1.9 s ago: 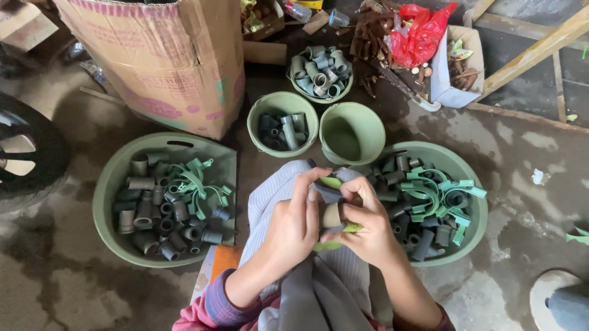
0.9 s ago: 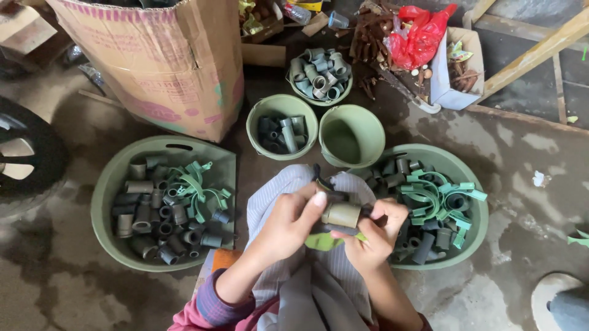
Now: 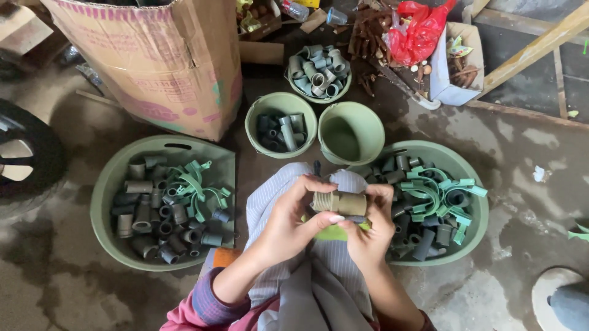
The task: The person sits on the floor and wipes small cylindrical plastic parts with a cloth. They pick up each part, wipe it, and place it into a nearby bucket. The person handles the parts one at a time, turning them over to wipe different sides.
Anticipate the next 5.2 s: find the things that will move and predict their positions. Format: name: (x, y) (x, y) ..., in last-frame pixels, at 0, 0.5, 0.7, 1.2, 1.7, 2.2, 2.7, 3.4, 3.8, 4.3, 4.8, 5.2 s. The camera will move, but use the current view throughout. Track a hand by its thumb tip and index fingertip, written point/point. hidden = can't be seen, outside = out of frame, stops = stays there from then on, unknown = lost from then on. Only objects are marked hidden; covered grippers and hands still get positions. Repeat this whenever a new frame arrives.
green and gray cloth: (339, 228) (335, 242) (340, 226) (357, 210) (329, 221) (329, 221) (341, 221) (339, 233) (355, 216) (336, 213) stops
olive threaded pipe fitting: (341, 203) (333, 220) (330, 204) (307, 184) (313, 211) (314, 210) (324, 212) (324, 209) (322, 210) (320, 189) (318, 186) (324, 195)
left hand: (336, 217)/(331, 187) (342, 240)/(340, 209) (326, 211)/(324, 186) (292, 182)/(295, 146) (294, 191)/(302, 169) (297, 188)/(304, 169) (307, 181)/(326, 171) (319, 203)/(328, 188) (304, 185)/(329, 184) (323, 194)/(309, 164) (322, 196)/(308, 170) (326, 209)/(318, 184)
right hand: (339, 219)/(349, 205) (362, 205)/(352, 202) (339, 212)/(353, 218) (379, 187)/(378, 184) (328, 214)/(327, 199) (331, 214)/(334, 211) (353, 203)/(345, 205) (344, 199)/(344, 207) (375, 194)/(366, 197) (342, 194)/(345, 179) (323, 197)/(336, 178) (349, 202)/(350, 198)

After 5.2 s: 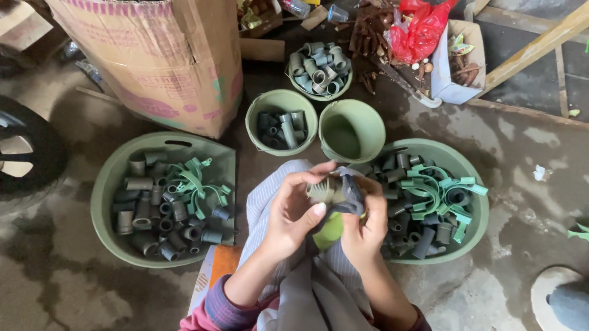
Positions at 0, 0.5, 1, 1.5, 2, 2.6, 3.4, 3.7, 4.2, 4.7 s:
green and gray cloth: (337, 210) (343, 203) (345, 202) (346, 202) (348, 206) (357, 201) (340, 200) (352, 212) (341, 215) (340, 209)
olive threaded pipe fitting: (326, 191) (329, 195) (331, 197) (331, 190) (333, 194) (326, 189) (332, 191) (339, 206) (330, 210) (329, 207)
left hand: (328, 205)/(320, 180) (331, 202)/(323, 193) (338, 205)/(340, 188) (331, 198)/(329, 179) (316, 192)/(323, 171) (324, 197)/(319, 174) (335, 207)/(327, 169) (339, 219)/(342, 177) (316, 210)/(332, 157) (334, 199)/(338, 189)
right hand: (351, 198)/(352, 194) (358, 187)/(357, 176) (361, 185)/(357, 170) (360, 182)/(356, 181) (359, 196)/(358, 202) (388, 185)/(376, 183) (345, 197)/(345, 175) (364, 195)/(353, 195) (355, 202)/(338, 188) (335, 199)/(345, 205)

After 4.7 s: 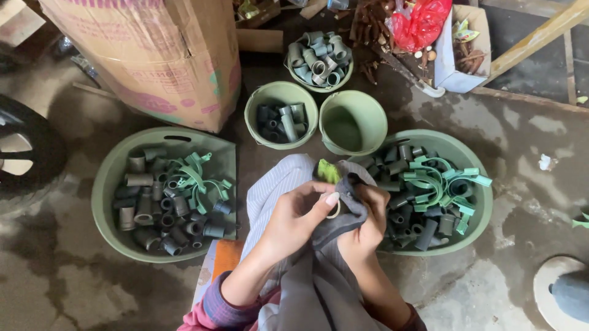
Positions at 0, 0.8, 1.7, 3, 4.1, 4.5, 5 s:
green and gray cloth: (341, 207) (315, 169) (294, 148) (204, 217) (296, 107) (365, 169) (364, 184)
olive threaded pipe fitting: (329, 205) (289, 129) (272, 111) hidden hidden hidden hidden
light gray pipe coupling: hidden hidden hidden hidden (246, 127) (343, 152) (334, 170)
left hand: (334, 197)/(338, 187) (290, 134)/(283, 118) (273, 118)/(267, 113) (195, 233)/(182, 232) (242, 140)/(232, 113) (324, 168)/(339, 139) (325, 179)/(326, 157)
right hand: (335, 196)/(345, 203) (312, 135)/(304, 114) (285, 128)/(279, 129) (193, 220)/(188, 217) (322, 74)/(315, 58) (356, 168)/(367, 150) (373, 179)/(351, 160)

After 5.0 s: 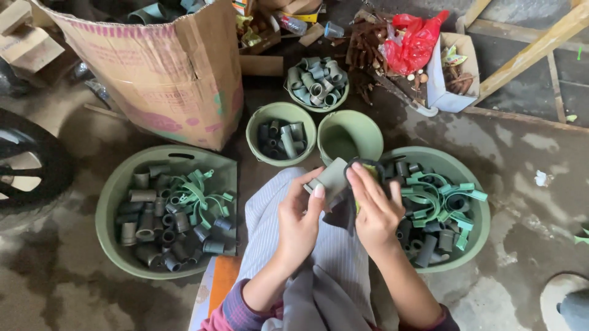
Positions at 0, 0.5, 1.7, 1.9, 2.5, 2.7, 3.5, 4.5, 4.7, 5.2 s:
green and gray cloth: (354, 193) (327, 205) (329, 192) (339, 182) (331, 189) (335, 189) (328, 193) (329, 185) (324, 198) (335, 182)
light gray pipe coupling: (328, 182) (319, 182) (307, 186) (319, 195) (314, 197) (313, 195) (311, 193) (313, 181) (302, 177) (318, 185)
left hand: (320, 190)/(320, 170) (297, 177)/(313, 182) (284, 179)/(310, 178) (305, 179)/(325, 179) (303, 178)/(323, 166) (298, 178)/(317, 169) (295, 183)/(311, 165) (308, 190)/(305, 163) (286, 181)/(295, 161) (298, 184)/(314, 161)
right hand: (363, 188)/(342, 171) (330, 203)/(313, 198) (324, 205)/(303, 204) (325, 203)/(318, 184) (335, 194)/(311, 187) (338, 189)/(315, 183) (328, 209)/(303, 211) (330, 190)/(312, 182) (330, 198)/(313, 190) (337, 187)/(329, 172)

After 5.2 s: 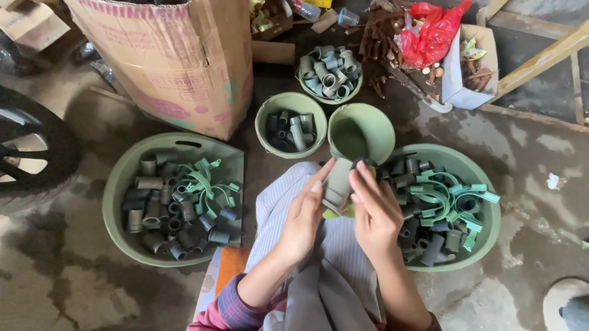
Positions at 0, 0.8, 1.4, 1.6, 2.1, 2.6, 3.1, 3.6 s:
green and gray cloth: (357, 184) (352, 201) (355, 197) (367, 192) (349, 198) (362, 192) (351, 194) (344, 198)
light gray pipe coupling: (337, 186) (337, 180) (338, 186) (335, 192) (337, 191) (338, 193) (340, 198) (328, 202)
left hand: (316, 184)/(333, 160) (307, 182)/(333, 173) (308, 179)/(332, 179) (311, 183)/(332, 188) (307, 178)/(335, 181) (329, 191)/(343, 177) (316, 187)/(339, 180) (309, 171)/(328, 188)
right hand: (358, 189)/(351, 173) (352, 206)/(344, 201) (345, 204)/(337, 197) (360, 193)/(353, 184) (333, 202)/(325, 203) (354, 202)/(363, 185) (361, 195)/(359, 203) (335, 217)/(347, 204)

